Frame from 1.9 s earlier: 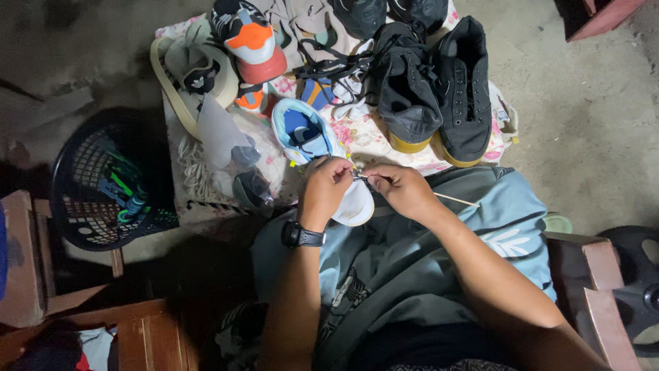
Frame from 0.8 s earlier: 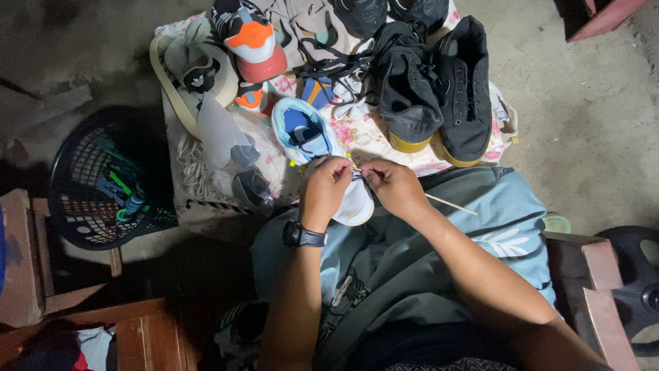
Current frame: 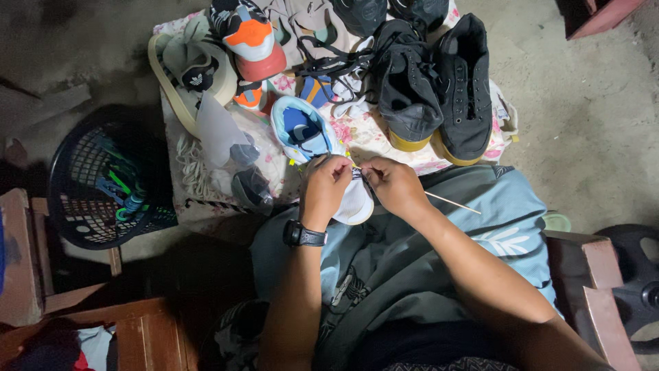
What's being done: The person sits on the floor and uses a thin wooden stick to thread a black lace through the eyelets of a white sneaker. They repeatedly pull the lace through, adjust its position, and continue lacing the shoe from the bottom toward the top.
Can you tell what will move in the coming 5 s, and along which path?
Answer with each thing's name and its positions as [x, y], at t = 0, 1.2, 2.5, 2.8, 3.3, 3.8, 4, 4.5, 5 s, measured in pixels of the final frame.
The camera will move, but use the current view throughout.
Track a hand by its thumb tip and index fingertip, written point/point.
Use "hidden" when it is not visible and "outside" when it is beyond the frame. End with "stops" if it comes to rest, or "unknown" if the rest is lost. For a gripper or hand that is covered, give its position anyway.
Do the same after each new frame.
thin wooden stick: [422, 191] [422, 186] [430, 173] [431, 173] [430, 174] [430, 171] [434, 167] [433, 166] [433, 161]

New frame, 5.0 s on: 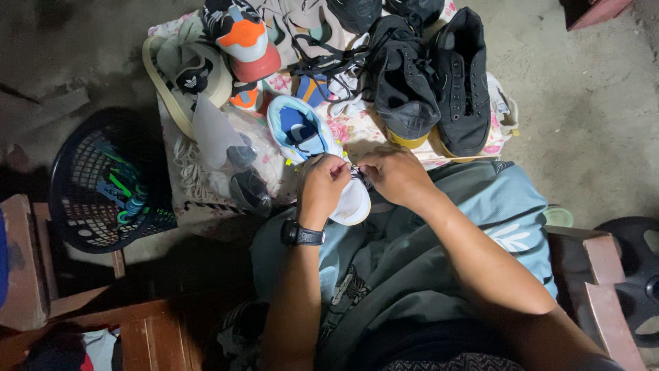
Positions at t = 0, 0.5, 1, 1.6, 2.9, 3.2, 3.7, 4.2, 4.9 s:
thin wooden stick: [429, 160] [427, 162] [424, 172] [420, 176] [429, 173] [431, 178] [433, 169] [433, 165] [424, 169]
left hand: [348, 168]/[344, 169] [348, 168]/[343, 168] [348, 167]/[343, 168] [346, 167]/[343, 167] [347, 164]/[347, 159] stops
right hand: [366, 170]/[361, 165] [366, 169]/[363, 163] [366, 171]/[363, 164] [362, 170]/[360, 164] [370, 165]/[366, 158] [370, 163]/[365, 161] [372, 164]/[368, 160] stops

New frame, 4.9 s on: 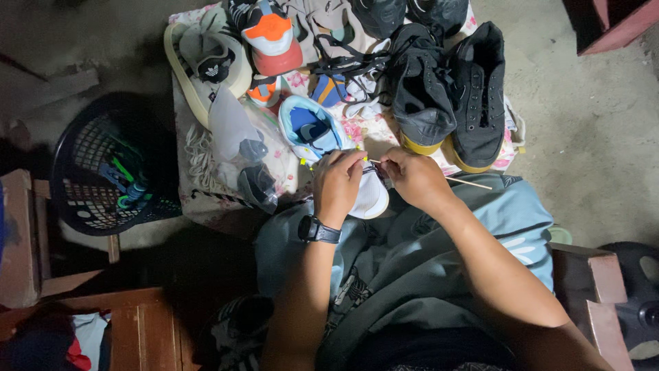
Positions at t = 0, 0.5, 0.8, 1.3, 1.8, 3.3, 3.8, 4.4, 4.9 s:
white sneaker with blue lining: [329, 147] [326, 147] [323, 149] [326, 147] [328, 147] [331, 159] [333, 163] stops
thin wooden stick: [438, 175] [442, 170] [437, 178] [437, 177] [425, 184] [381, 170] [384, 177] [434, 160] [376, 84]
black lace with white flecks: [369, 168] [367, 168] [366, 169] [368, 168] [368, 168] [307, 143] [153, 154] [125, 93] [347, 131]
left hand: [361, 163]/[363, 154] [360, 162]/[361, 156] [359, 163]/[360, 157] [359, 163]/[361, 156] [359, 162]/[360, 154] [244, 129]/[245, 127] outside outside [249, 109]/[209, 69]
right hand: [385, 166]/[386, 161] [395, 169]/[392, 163] [401, 172]/[400, 166] [397, 171]/[395, 165] [392, 173]/[391, 166] [368, 183]/[381, 157] [369, 184]/[384, 158] [424, 173]/[425, 168] [367, 98]/[365, 111]

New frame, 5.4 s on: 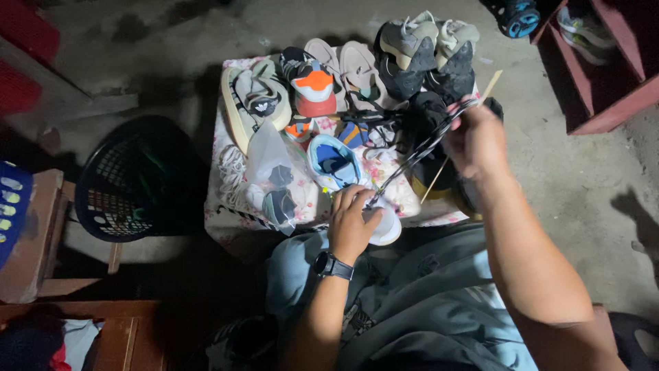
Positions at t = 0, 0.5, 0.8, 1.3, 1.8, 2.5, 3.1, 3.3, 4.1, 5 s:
thin wooden stick: [460, 138] [507, 111] [519, 103] [453, 83] [406, 200] [388, 180] [389, 172] [387, 172] [379, 180] [424, 175]
black lace with white flecks: [422, 153] [449, 132] [455, 125] [399, 126] [383, 155] [381, 162] [386, 194] [381, 192] [373, 193] [378, 192]
left hand: [378, 213]/[371, 196] [376, 210]/[372, 199] [375, 207]/[372, 200] [376, 202]/[372, 196] [377, 200]/[372, 195] [376, 199]/[370, 193] [373, 207]/[372, 199] [374, 205]/[370, 200] [370, 198]/[366, 195] [342, 222]/[326, 204]
right hand: [467, 100]/[457, 110] [538, 71]/[519, 74] [545, 61]/[533, 61] [452, 101]/[444, 75] [383, 184]/[381, 191] [383, 189]/[376, 180] [388, 192]/[388, 190] [385, 189]/[383, 183] [375, 187]/[372, 181] [429, 194]/[427, 175]

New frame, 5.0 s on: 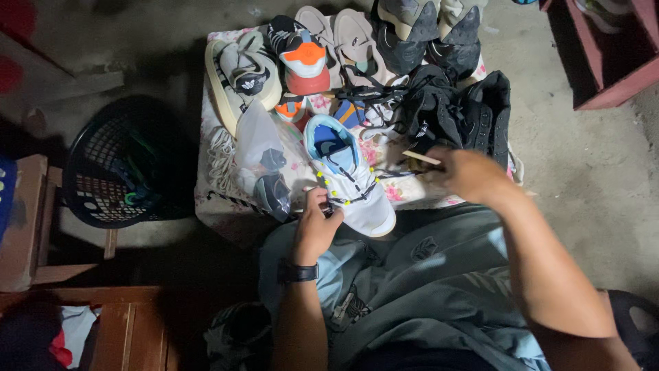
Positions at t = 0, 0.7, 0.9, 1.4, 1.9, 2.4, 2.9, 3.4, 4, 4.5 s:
thin wooden stick: [427, 160] [640, 58] [614, 99] [545, 207] [449, 211] [464, 205] [435, 197] [411, 202] [378, 252] [381, 258]
black lace with white flecks: [379, 177] [452, 153] [451, 153] [422, 183] [400, 195] [390, 191] [391, 192] [376, 188] [343, 200] [329, 204]
left hand: [341, 209]/[325, 190] [317, 195]/[312, 204] [274, 188]/[273, 198] [185, 233]/[205, 237] [414, 238]/[414, 231] [347, 200]/[351, 203] [369, 197]/[376, 183] [385, 208]/[394, 197] [406, 223]/[406, 212] [402, 220]/[408, 198]
right hand: [432, 179]/[430, 160] [615, 74]/[612, 80] [636, 71]/[625, 72] [607, 134]/[601, 133] [432, 191]/[427, 186] [452, 180]/[453, 176] [433, 200]/[436, 183] [397, 206]/[392, 195] [347, 282]/[334, 243] [358, 285]/[347, 251]

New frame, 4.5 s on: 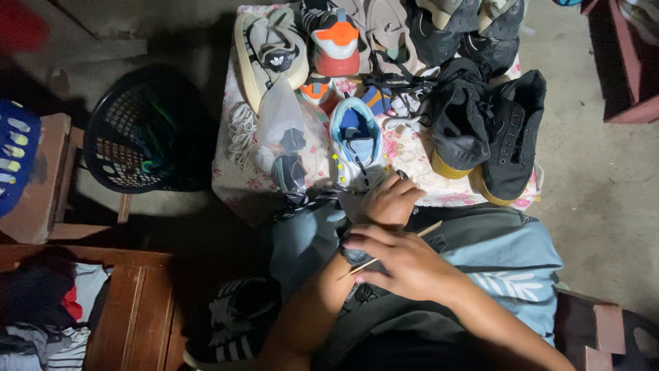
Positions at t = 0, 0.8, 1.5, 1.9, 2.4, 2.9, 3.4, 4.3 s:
thin wooden stick: [390, 250] [410, 207] [388, 176] [385, 175] [387, 175] [387, 177] [391, 183] [386, 180]
black lace with white flecks: [340, 192] [369, 185] [370, 185] [369, 181] [372, 180] [374, 182] [377, 183] [367, 187]
left hand: [413, 215]/[421, 193] [392, 204]/[395, 197] [361, 185]/[360, 182] [370, 180]/[365, 180] [371, 185]/[365, 183] [372, 183]/[371, 177] [370, 183]/[369, 179] [351, 181]/[344, 173]
right hand: [364, 275]/[356, 241] [403, 208]/[400, 199] [379, 183]/[378, 172] [377, 180]/[378, 170] [379, 183]/[379, 171] [379, 183]/[381, 167] [405, 192]/[399, 181] [407, 192]/[395, 178]

